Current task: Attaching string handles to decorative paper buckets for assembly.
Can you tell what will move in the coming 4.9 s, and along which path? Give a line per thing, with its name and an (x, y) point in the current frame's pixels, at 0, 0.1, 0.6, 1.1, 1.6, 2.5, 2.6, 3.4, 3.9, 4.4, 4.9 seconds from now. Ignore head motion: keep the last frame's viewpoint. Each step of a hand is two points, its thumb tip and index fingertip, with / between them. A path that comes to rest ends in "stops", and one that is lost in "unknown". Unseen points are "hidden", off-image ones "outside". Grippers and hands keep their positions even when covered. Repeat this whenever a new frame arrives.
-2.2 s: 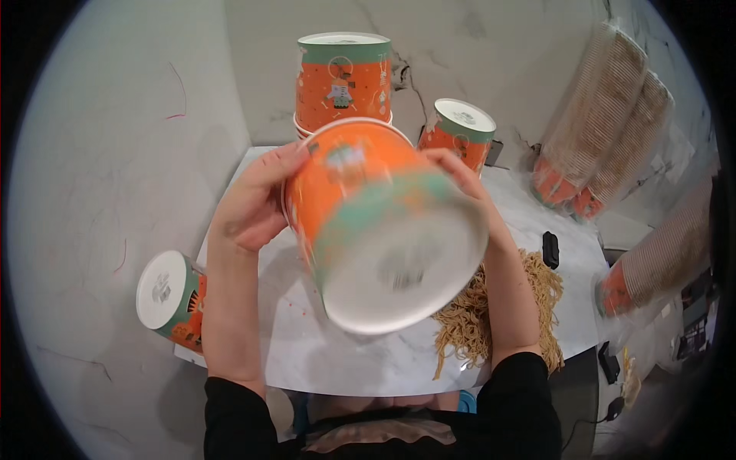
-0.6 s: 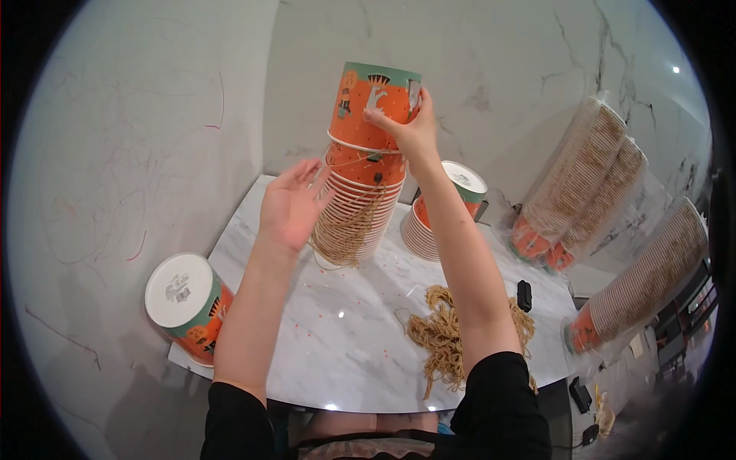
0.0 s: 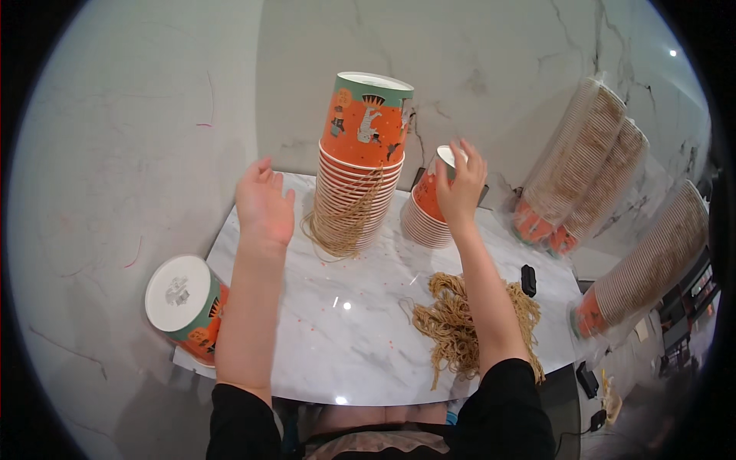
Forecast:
orange and green Halloween paper bucket: (435, 190) (443, 186) (448, 185) (473, 148) (443, 180) (373, 281) (373, 282) (383, 269) (393, 268) (399, 264) (417, 260)
piece of tan twine: hidden hidden hidden hidden hidden (414, 285) (424, 274) (395, 224) (396, 228) (419, 219) (426, 203)
left hand: (264, 157)/(266, 169) (261, 158)/(263, 170) (262, 169)/(269, 168) (268, 174)/(271, 172) (379, 185)/(392, 173) (372, 274)/(390, 254) (372, 272)/(391, 251) (375, 197)/(386, 232) (396, 219)/(392, 241) (395, 234)/(388, 216) (383, 271)/(400, 225)
right hand: (437, 163)/(459, 139) (442, 184)/(456, 160) (451, 181)/(461, 166) (481, 149)/(492, 135) (477, 235)/(515, 213) (419, 284)/(418, 284) (427, 262)/(425, 266) (404, 229)/(403, 220) (406, 239)/(406, 227) (425, 212)/(423, 205) (431, 207)/(428, 209)

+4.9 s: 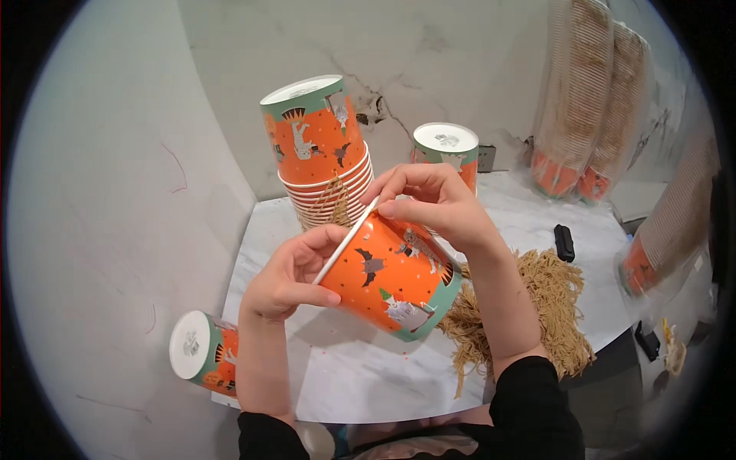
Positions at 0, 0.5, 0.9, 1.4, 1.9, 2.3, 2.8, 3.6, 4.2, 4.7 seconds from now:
orange and green Halloween paper bucket: (389, 274) (380, 273) (387, 274) (389, 275) (377, 286) (365, 282) (381, 335) (408, 344) (408, 339) (404, 332)
piece of tan twine: (377, 208) (362, 230) (377, 232) (377, 233) (366, 238) (377, 233) (349, 259) (354, 300) (352, 297) (352, 283)
left hand: (340, 300)/(359, 239) (360, 264)/(359, 217) (368, 267)/(368, 220) (356, 243)/(370, 223) (358, 245)/(366, 240) (347, 247)/(345, 243) (344, 259)/(338, 258) (324, 245)/(330, 193) (353, 292)/(361, 269) (341, 280)/(344, 264)
right hand: (383, 211)/(383, 214) (383, 236)/(375, 229) (396, 235)/(390, 227) (395, 239)/(391, 230) (385, 247)/(383, 237) (398, 229)/(396, 223) (361, 266)/(363, 259) (366, 296)/(364, 292) (365, 295)/(360, 290) (372, 279)/(371, 274)

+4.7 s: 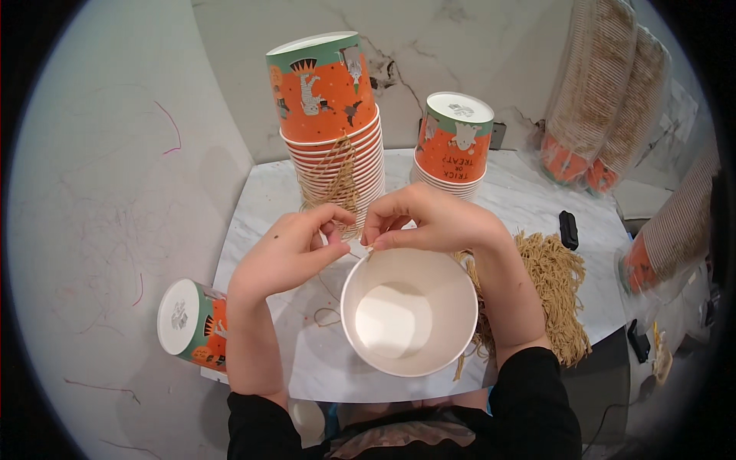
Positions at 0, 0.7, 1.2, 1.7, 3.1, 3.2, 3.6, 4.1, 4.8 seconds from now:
orange and green Halloween paper bucket: (408, 308) (406, 306) (406, 306) (406, 306) (406, 306) (406, 306) (406, 306) (389, 274) (387, 274)
piece of tan twine: (357, 253) (362, 240) (364, 237) (368, 244) (364, 240) (364, 242) (369, 238) (370, 201) (365, 201)
left hand: (345, 249)/(349, 231) (350, 238)/(344, 232) (354, 232)/(348, 225) (360, 242)/(365, 240) (356, 223)/(354, 225) (359, 224)/(357, 223) (362, 221)/(363, 216) (366, 195)/(365, 189) (359, 192)/(358, 183)
right hand: (380, 249)/(378, 244) (374, 230)/(373, 226) (370, 233)/(372, 226) (374, 228)/(370, 224) (371, 225)/(374, 223) (370, 223)/(373, 220) (374, 218)/(378, 216) (371, 187)/(373, 199) (366, 184)/(371, 195)

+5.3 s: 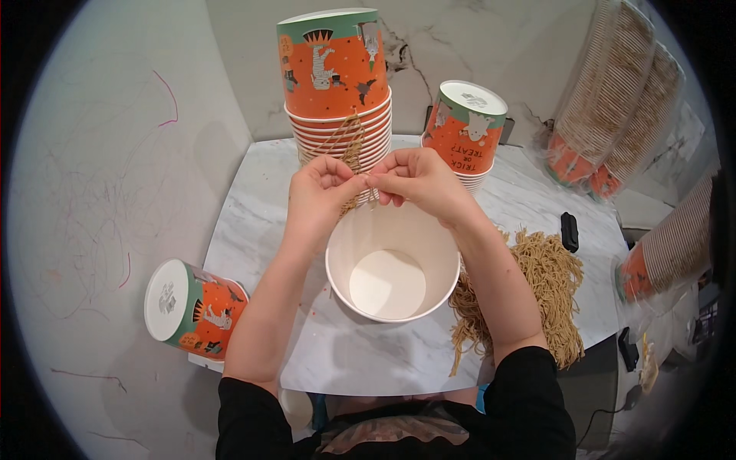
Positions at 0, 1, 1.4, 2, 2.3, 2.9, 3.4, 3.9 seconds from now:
piece of tan twine: (370, 190) (370, 193) (368, 193) (363, 198) (364, 199) (368, 195) (367, 202) (359, 204)
left hand: (364, 176)/(351, 176) (361, 173)/(361, 185) (361, 180)/(361, 187) (352, 181)/(351, 189) (347, 190)/(345, 193) (362, 191)/(362, 188) (351, 196)/(350, 201) (351, 191)/(355, 193)
right hand: (373, 178)/(374, 183) (372, 177)/(373, 187) (369, 181)/(370, 185) (369, 196)/(376, 194) (371, 192)/(375, 193) (372, 192)/(375, 195) (381, 192)/(383, 196) (369, 204)/(371, 201)

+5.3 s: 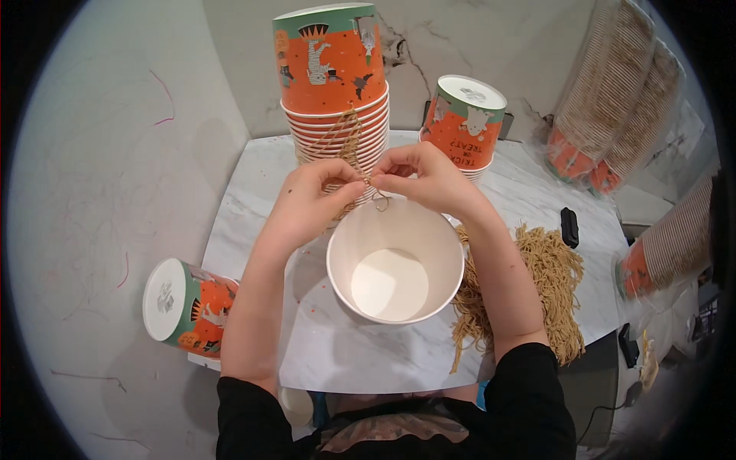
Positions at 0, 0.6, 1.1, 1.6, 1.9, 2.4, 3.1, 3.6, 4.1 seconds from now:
piece of tan twine: (373, 191) (374, 188) (346, 186) (311, 225) (311, 231) (306, 242) (335, 215) (336, 216) (347, 198)
left hand: (359, 187)/(352, 177) (357, 181)/(351, 177) (308, 169)/(302, 169) (278, 193)/(273, 198) (283, 198)/(278, 200) (274, 216)/(280, 216) (344, 165)/(350, 176) (339, 152)/(341, 152) (354, 155)/(362, 148)
right hand: (377, 182)/(379, 183) (373, 180)/(376, 177) (378, 183)/(379, 187) (382, 192)/(379, 195) (383, 194)/(379, 196) (390, 198)/(385, 199) (359, 227)/(370, 209) (365, 223)/(365, 236) (344, 210)/(353, 207)

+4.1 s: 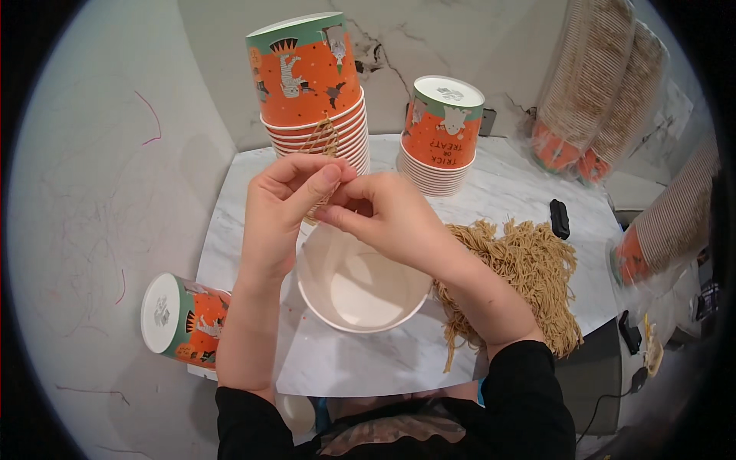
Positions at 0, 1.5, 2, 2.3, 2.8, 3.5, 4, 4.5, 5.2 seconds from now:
orange and green Halloween paper bucket: (363, 276) (363, 276) (363, 276) (363, 276) (367, 265) (358, 222) (351, 211) (347, 202) (355, 211)
piece of tan twine: (324, 207) (345, 208) (348, 204) (351, 202) (366, 198) (356, 186) (335, 158) (330, 155) (364, 177)
left hand: (327, 165)/(336, 158) (329, 198)/(336, 217) (336, 197)/(336, 235) (353, 221)/(345, 249) (365, 268)/(377, 240) (356, 225)/(346, 167) (342, 217)/(344, 195) (316, 189)/(323, 214) (332, 192)/(349, 159)
right hand: (322, 219)/(332, 215) (360, 188)/(345, 164) (351, 212)/(349, 207) (363, 204)/(359, 197) (404, 172)/(396, 164) (377, 189)/(369, 178) (391, 187)/(383, 178) (389, 192)/(385, 184) (374, 188)/(376, 167)

